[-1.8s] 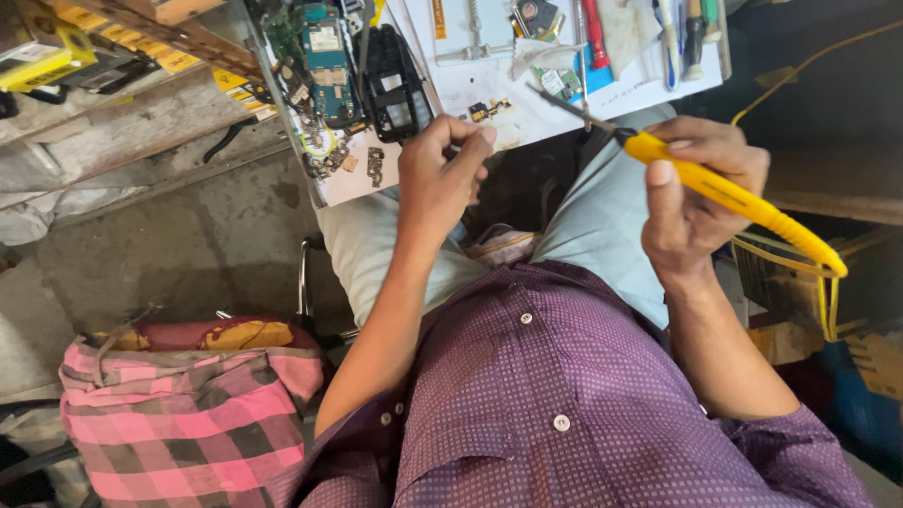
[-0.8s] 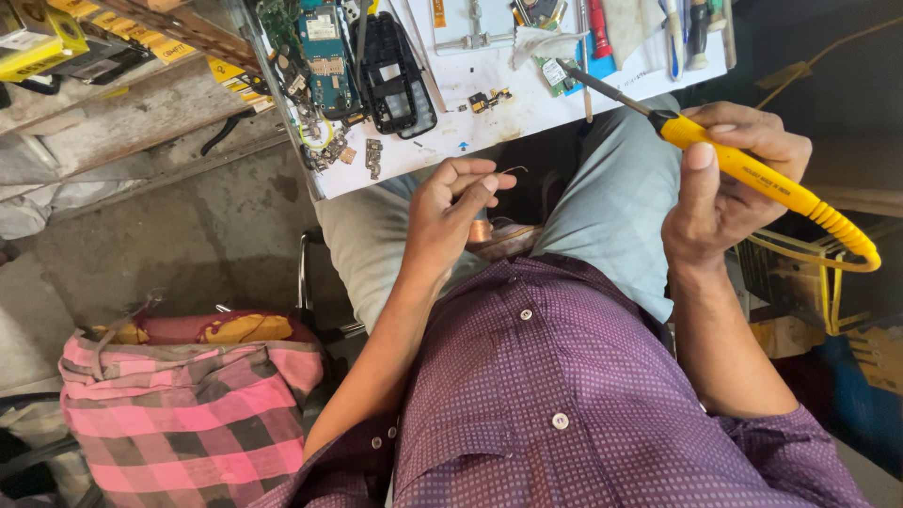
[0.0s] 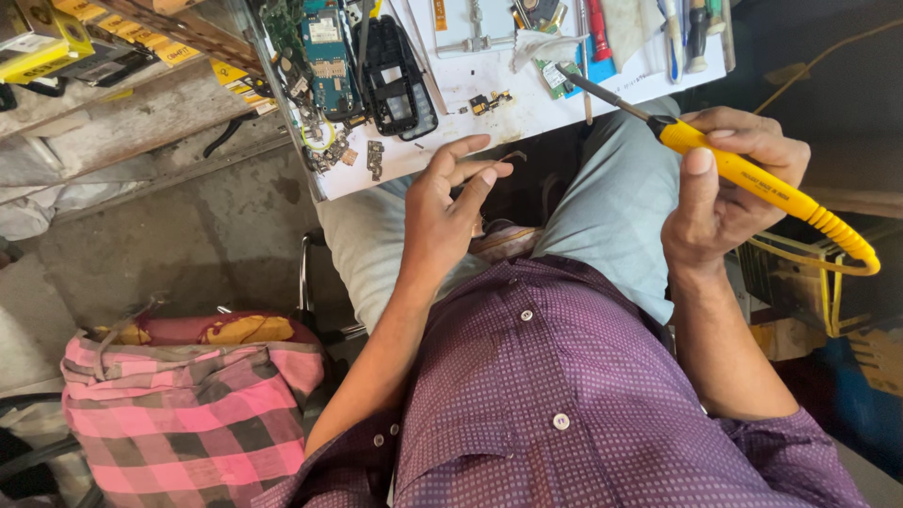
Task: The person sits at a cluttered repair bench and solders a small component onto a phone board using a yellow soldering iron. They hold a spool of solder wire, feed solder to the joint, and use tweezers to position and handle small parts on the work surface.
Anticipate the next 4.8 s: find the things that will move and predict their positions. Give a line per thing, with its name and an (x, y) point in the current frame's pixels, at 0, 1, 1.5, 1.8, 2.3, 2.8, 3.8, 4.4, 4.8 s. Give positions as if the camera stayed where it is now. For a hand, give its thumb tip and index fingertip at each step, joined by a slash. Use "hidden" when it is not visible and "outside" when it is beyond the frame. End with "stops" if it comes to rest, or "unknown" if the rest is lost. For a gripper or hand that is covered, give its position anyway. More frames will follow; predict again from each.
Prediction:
yellow soldering iron: (722, 161) (719, 161) (715, 162) (712, 164) (689, 167) (665, 163) (648, 167) (638, 166) (638, 165)
left hand: (488, 171)/(489, 147) (495, 186)/(492, 184) (493, 182)/(489, 180) (483, 160)/(477, 163) (476, 121)/(474, 123) (480, 118)/(477, 122) stops
right hand: (694, 147)/(734, 140) (695, 148)/(731, 139) (689, 149)/(728, 139) (683, 151)/(722, 141) (660, 154)/(696, 142) (632, 153)/(659, 145) (606, 153)/(633, 143) (599, 156)/(621, 144) (597, 156)/(620, 144)

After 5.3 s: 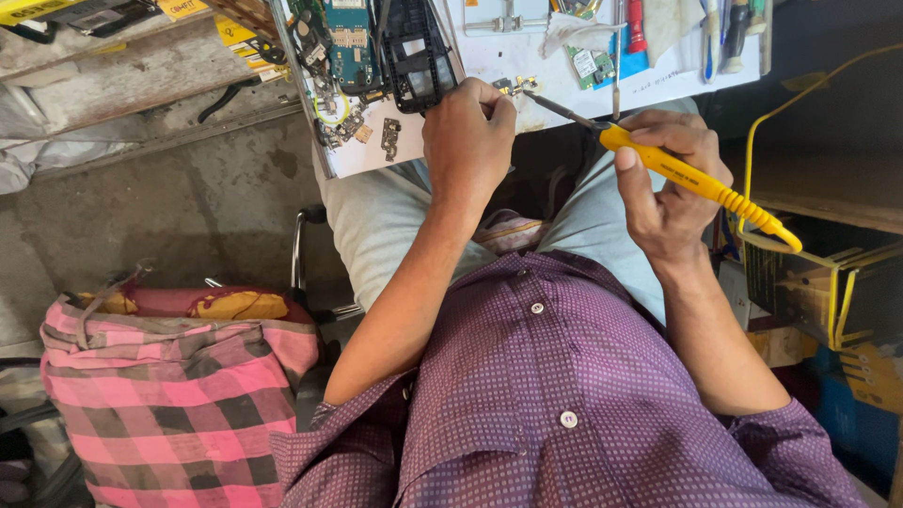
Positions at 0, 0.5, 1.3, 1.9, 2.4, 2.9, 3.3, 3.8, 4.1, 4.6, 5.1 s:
yellow soldering iron: (660, 162) (650, 108) (609, 15) (606, 8) (606, 11) (721, 72) (751, 114) (814, 161) (825, 165) (792, 175) (790, 166)
spool of solder wire: hidden hidden hidden hidden hidden hidden (497, 169) (482, 261) (473, 206) (471, 176) (483, 117)
left hand: (505, 99)/(499, 107) (502, 98)/(499, 104) (502, 99)/(497, 104) (502, 99)/(497, 105) (501, 97)/(496, 103) (503, 99)/(498, 104) (502, 103)/(501, 110) (507, 203)/(495, 181) (467, 135)/(461, 136) (460, 116)/(472, 122) (482, 112)/(464, 57)
right hand: (618, 148)/(644, 137) (593, 109)/(621, 92) (565, 61)/(588, 36) (568, 44)/(592, 11) (573, 53)/(589, 20) (658, 71)/(684, 63) (713, 98)/(735, 89) (791, 139)/(817, 140) (801, 145)/(825, 144) (774, 160)/(795, 155) (775, 150)/(794, 149)

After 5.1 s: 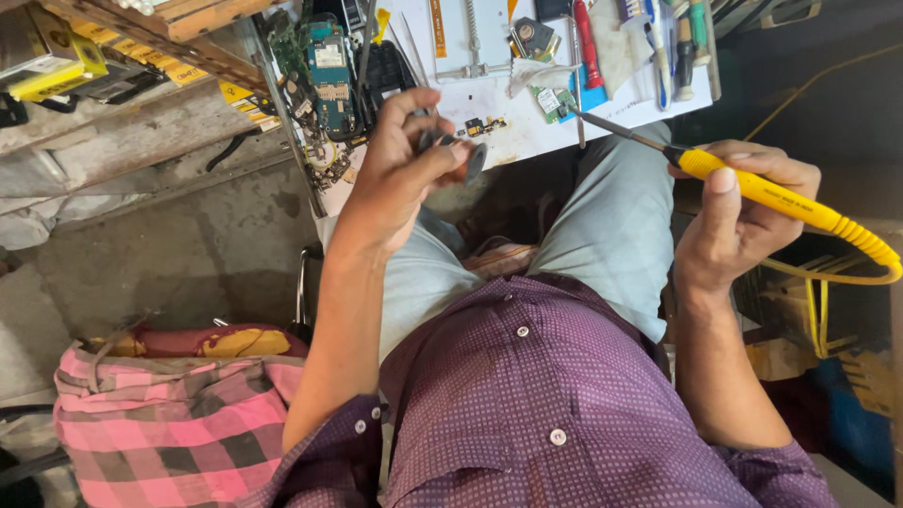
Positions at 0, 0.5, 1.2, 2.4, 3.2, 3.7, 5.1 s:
yellow soldering iron: (742, 183) (787, 186) (828, 185) (808, 180) (712, 189) (716, 188) (707, 174)
spool of solder wire: (454, 155) (501, 30) (612, 17) (596, 6) stops
left hand: (456, 150)/(438, 102) (525, 47)/outside (627, 29)/outside (461, 48)/(452, 20) (229, 19)/outside outside unknown
right hand: (725, 169)/(745, 167) (773, 171)/(788, 168) (827, 180)/(851, 164) (790, 177)/(814, 146) (685, 199)/(698, 184) (688, 203)/(703, 184) (672, 202)/(679, 166)

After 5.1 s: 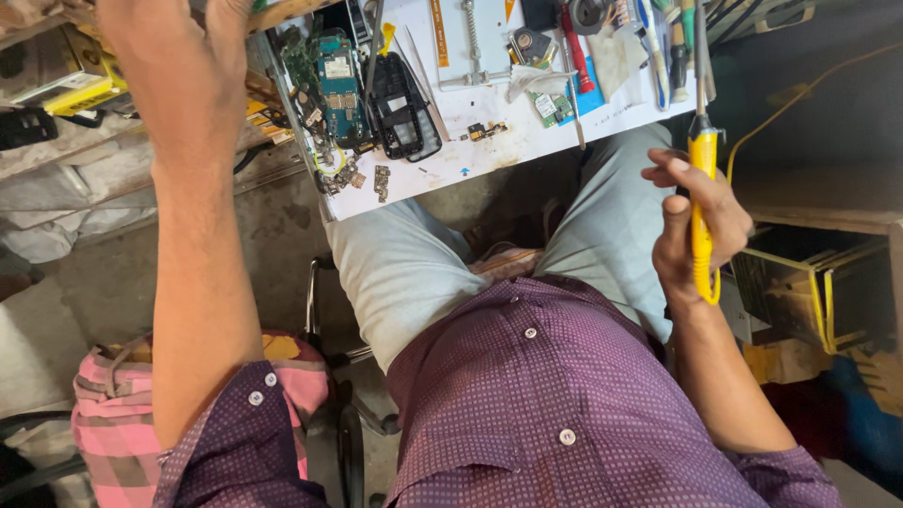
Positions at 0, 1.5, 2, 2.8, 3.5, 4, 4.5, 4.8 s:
yellow soldering iron: (703, 169) (653, 157) (684, 168) (781, 246) (721, 239) (656, 221) (725, 175) (670, 175)
small round flux tin: hidden hidden (594, 125) (597, 109) hidden hidden (506, 206) (517, 206)
thin metal spatula tool: (571, 87) (583, 117) (602, 147) (645, 167) (592, 164) (583, 195) (688, 178) (639, 220)
red precision screwdriver: (577, 55) (588, 79) (587, 84) (626, 111) stops
right hand: (669, 198)/(676, 163) (601, 169)/(618, 164) (614, 184)/(650, 177) (688, 239)/(737, 253) (643, 243)/(689, 245) (599, 246)/(632, 237) (629, 212)/(703, 191) (596, 208)/(647, 199)

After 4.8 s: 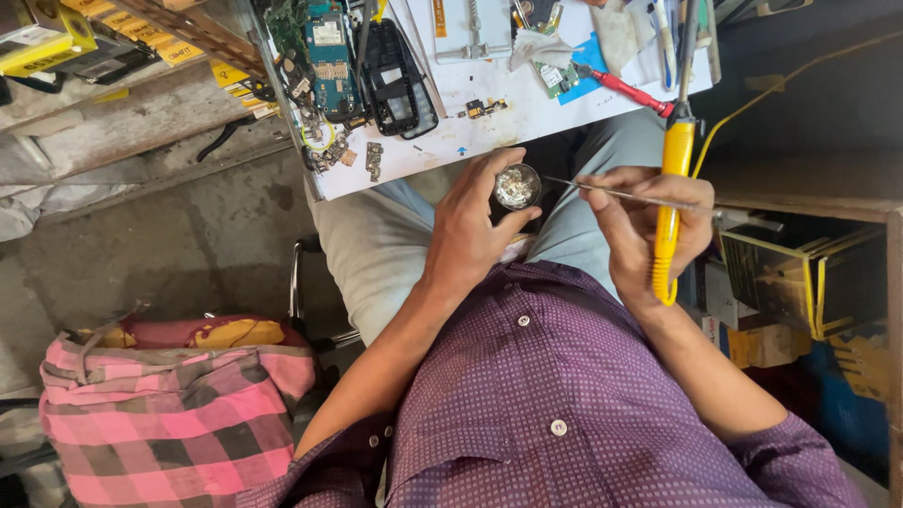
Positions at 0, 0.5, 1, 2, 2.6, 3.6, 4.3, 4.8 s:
yellow soldering iron: (676, 158) (642, 163) (652, 149) (549, 162) (551, 168) (550, 165) (589, 152) (593, 154)
small round flux tin: (516, 188) (522, 190) (507, 183) (488, 192) (489, 192) (488, 190) (483, 187) (451, 135)
thin metal spatula tool: (660, 202) (658, 216) (636, 189) (531, 170) (531, 172) (532, 172) (570, 172) (573, 173)
left hand: (537, 212)/(515, 150) (542, 213)/(514, 171) (529, 203)/(497, 157) (503, 195)/(475, 112) (502, 197)/(474, 112) (502, 196)/(473, 113) (502, 191)/(469, 109) (469, 128)/(457, 116)
right hand: (597, 192)/(651, 183) (575, 198)/(616, 188) (587, 185)/(631, 174) (523, 175)/(519, 167) (524, 177)/(521, 169) (527, 176)/(518, 164) (553, 160)/(558, 155) (557, 161)/(565, 160)

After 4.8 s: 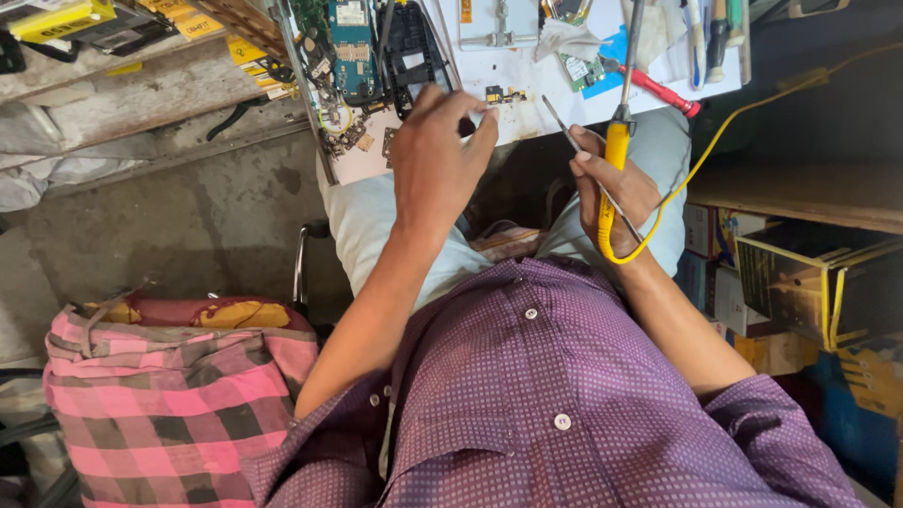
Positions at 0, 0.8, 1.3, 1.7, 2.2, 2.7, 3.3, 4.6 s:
yellow soldering iron: (615, 151) (610, 156) (588, 166) (583, 172) (631, 182) (644, 173) stops
thin metal spatula tool: (593, 169) (587, 171) (567, 177) (561, 177) (605, 190) (616, 181) stops
left hand: (489, 118)/(477, 106) (498, 111)/(487, 99) (503, 119)/(494, 105) (503, 115)/(492, 104) (504, 123)/(491, 103) (499, 106)/(487, 82) (499, 100)/(486, 94) (494, 128)/(487, 95)
right hand: (576, 157)/(586, 155) (574, 160)/(578, 157) (565, 174)/(558, 166) (558, 180)/(553, 169) (600, 184)/(596, 181) (616, 174)/(607, 173) stops

